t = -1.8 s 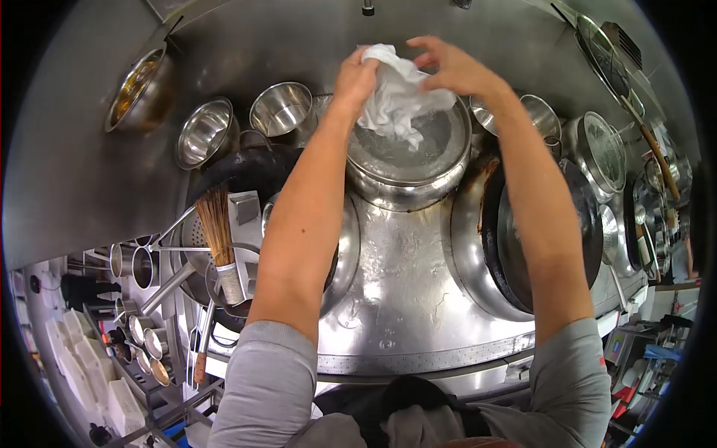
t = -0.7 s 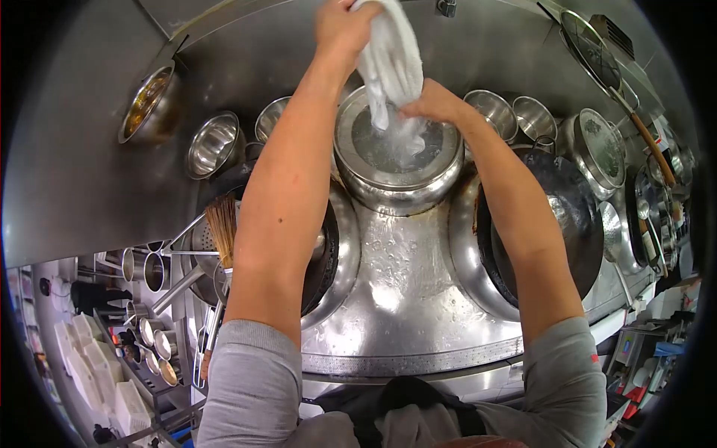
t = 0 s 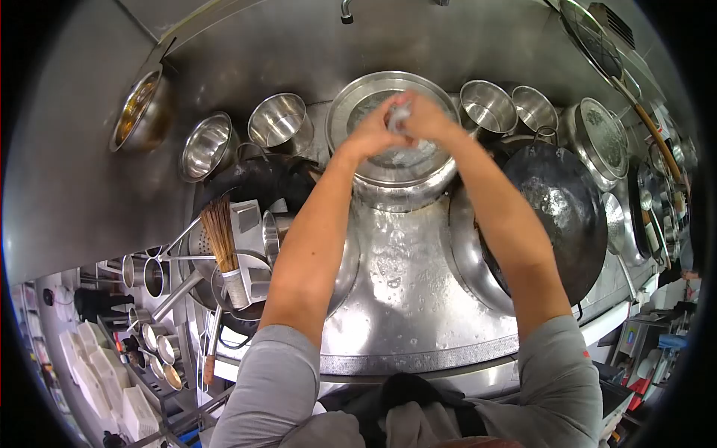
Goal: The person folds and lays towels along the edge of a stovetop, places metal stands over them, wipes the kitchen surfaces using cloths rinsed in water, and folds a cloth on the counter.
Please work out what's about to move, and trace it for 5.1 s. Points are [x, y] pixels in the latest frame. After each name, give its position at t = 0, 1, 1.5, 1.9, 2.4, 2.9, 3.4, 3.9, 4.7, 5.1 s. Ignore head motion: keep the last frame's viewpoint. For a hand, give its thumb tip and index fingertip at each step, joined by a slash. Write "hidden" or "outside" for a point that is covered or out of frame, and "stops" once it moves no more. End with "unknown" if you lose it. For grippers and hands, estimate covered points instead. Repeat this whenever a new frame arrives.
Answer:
white cloth: [399, 116] [414, 308] [379, 327] [400, 353] [377, 323] [408, 347] [389, 332] [393, 351] [521, 394] [564, 389]
left hand: [413, 135]/[408, 120] [394, 339]/[409, 320] [402, 345]/[405, 331] [410, 375]/[424, 364] [391, 353]/[393, 339] [431, 372]/[431, 362] [405, 367]/[409, 349] [405, 387]/[406, 384] [518, 428]/[521, 422] [563, 414]/[568, 406]
right hand: [404, 124]/[398, 105] [400, 335]/[392, 319] [400, 338]/[396, 320] [403, 379]/[403, 377] [403, 350]/[403, 338] [403, 366]/[398, 358] [409, 357]/[412, 346] [389, 385]/[392, 382] [582, 437]/[591, 428] outside

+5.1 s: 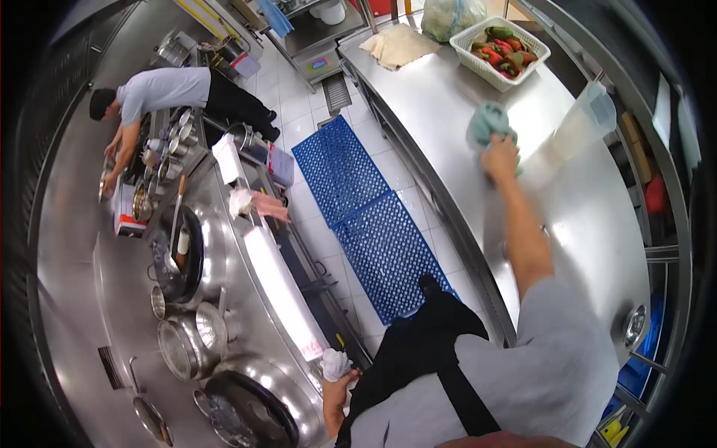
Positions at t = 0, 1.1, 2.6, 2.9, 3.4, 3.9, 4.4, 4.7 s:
white cloth: [334, 365] [376, 57] [439, 72] stops
green towel: [491, 129] [528, 159] [455, 120] [383, 147] [325, 143] [280, 226] [262, 317] [270, 333]
left hand: [352, 372]/[345, 360] [366, 55]/[368, 50] [411, 64]/[424, 56] [364, 132]/[376, 142] [315, 150]/[332, 163] [271, 226]/[271, 235] [262, 308]/[267, 319] [264, 315]/[273, 327]
right hand: [481, 154]/[493, 134] [506, 156]/[527, 168] [448, 125]/[466, 126] [388, 149]/[412, 148] [294, 155]/[303, 169] [216, 277]/[219, 289] [147, 366]/[145, 373] [145, 352]/[142, 357]

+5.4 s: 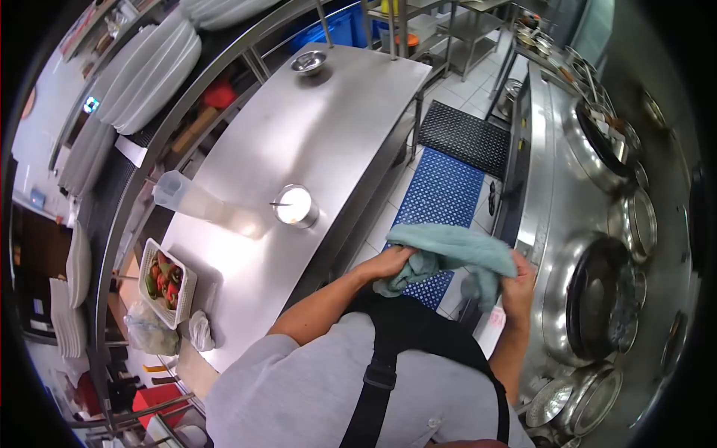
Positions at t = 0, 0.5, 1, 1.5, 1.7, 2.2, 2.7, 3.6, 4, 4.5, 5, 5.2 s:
green towel: [448, 251] [444, 138] [463, 145] [448, 134] [439, 97] [387, 85] [346, 62] [360, 112] [357, 113] [357, 119] [350, 57] [338, 36]
left hand: [418, 247]/[417, 251] [429, 166]/[429, 143] [435, 154]/[439, 153] [404, 150]/[401, 147] [370, 107]/[366, 110] [324, 89]/[333, 97] [267, 59]/[271, 62] [325, 126]/[317, 126] [308, 116]/[304, 119] [308, 126]/[306, 125] [299, 76]/[297, 74] [290, 62]/[290, 60]
right hand: [499, 266]/[495, 255] [447, 132]/[448, 115] [472, 142]/[463, 134] [473, 108]/[471, 111] [476, 59]/[466, 67] [430, 42]/[425, 46] [380, 7]/[376, 13] [373, 79]/[368, 76] [357, 78]/[358, 76] [353, 84]/[353, 80] [373, 19]/[364, 19] [380, 4]/[370, 4]

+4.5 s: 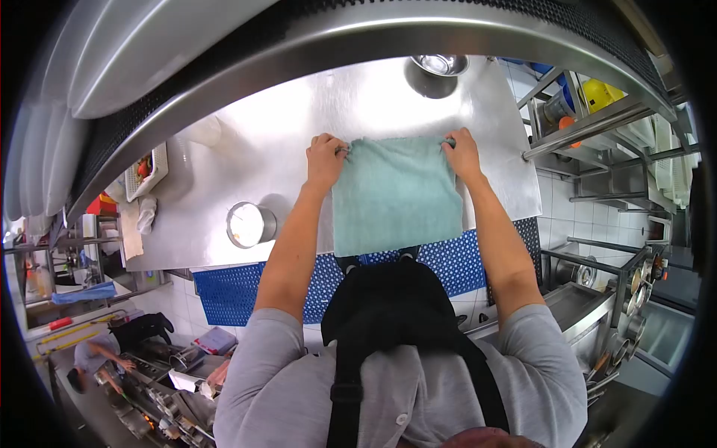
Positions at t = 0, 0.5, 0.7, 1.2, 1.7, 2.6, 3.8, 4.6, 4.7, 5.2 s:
green towel: [397, 194] [414, 195] [413, 173] [391, 205] [381, 241] [386, 183] [396, 169] [381, 159] [380, 164] [369, 188]
left hand: [340, 147]/[340, 144] [289, 171]/[298, 156] [255, 173]/[279, 147] [215, 141]/[221, 121] [226, 187]/[219, 156] [318, 223]/[315, 217] [341, 173]/[337, 154] [337, 175]/[319, 160] [343, 187]/[329, 176] [354, 237]/[349, 231]
right hand: [446, 142]/[451, 138] [543, 150]/[533, 134] [578, 166]/[566, 151] [584, 183]/[591, 175] [561, 223]/[569, 205] [462, 222]/[462, 220] [388, 181]/[384, 159] [457, 156]/[458, 131] [445, 172]/[442, 152] [410, 233]/[411, 225]

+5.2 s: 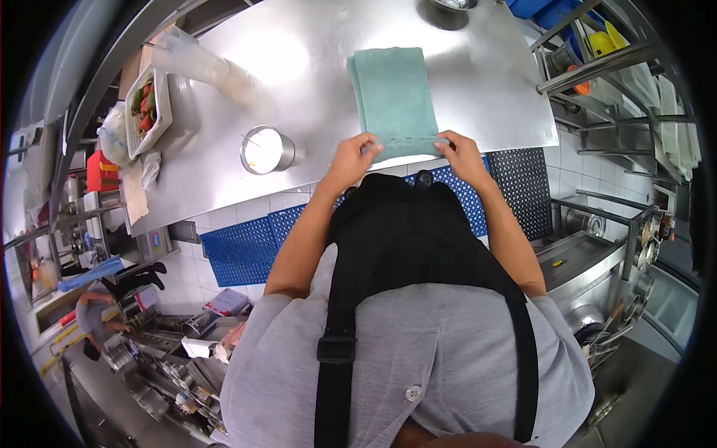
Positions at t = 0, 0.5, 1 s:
right hand: [438, 146]/[438, 139] [430, 138]/[435, 131] [430, 148]/[425, 133]

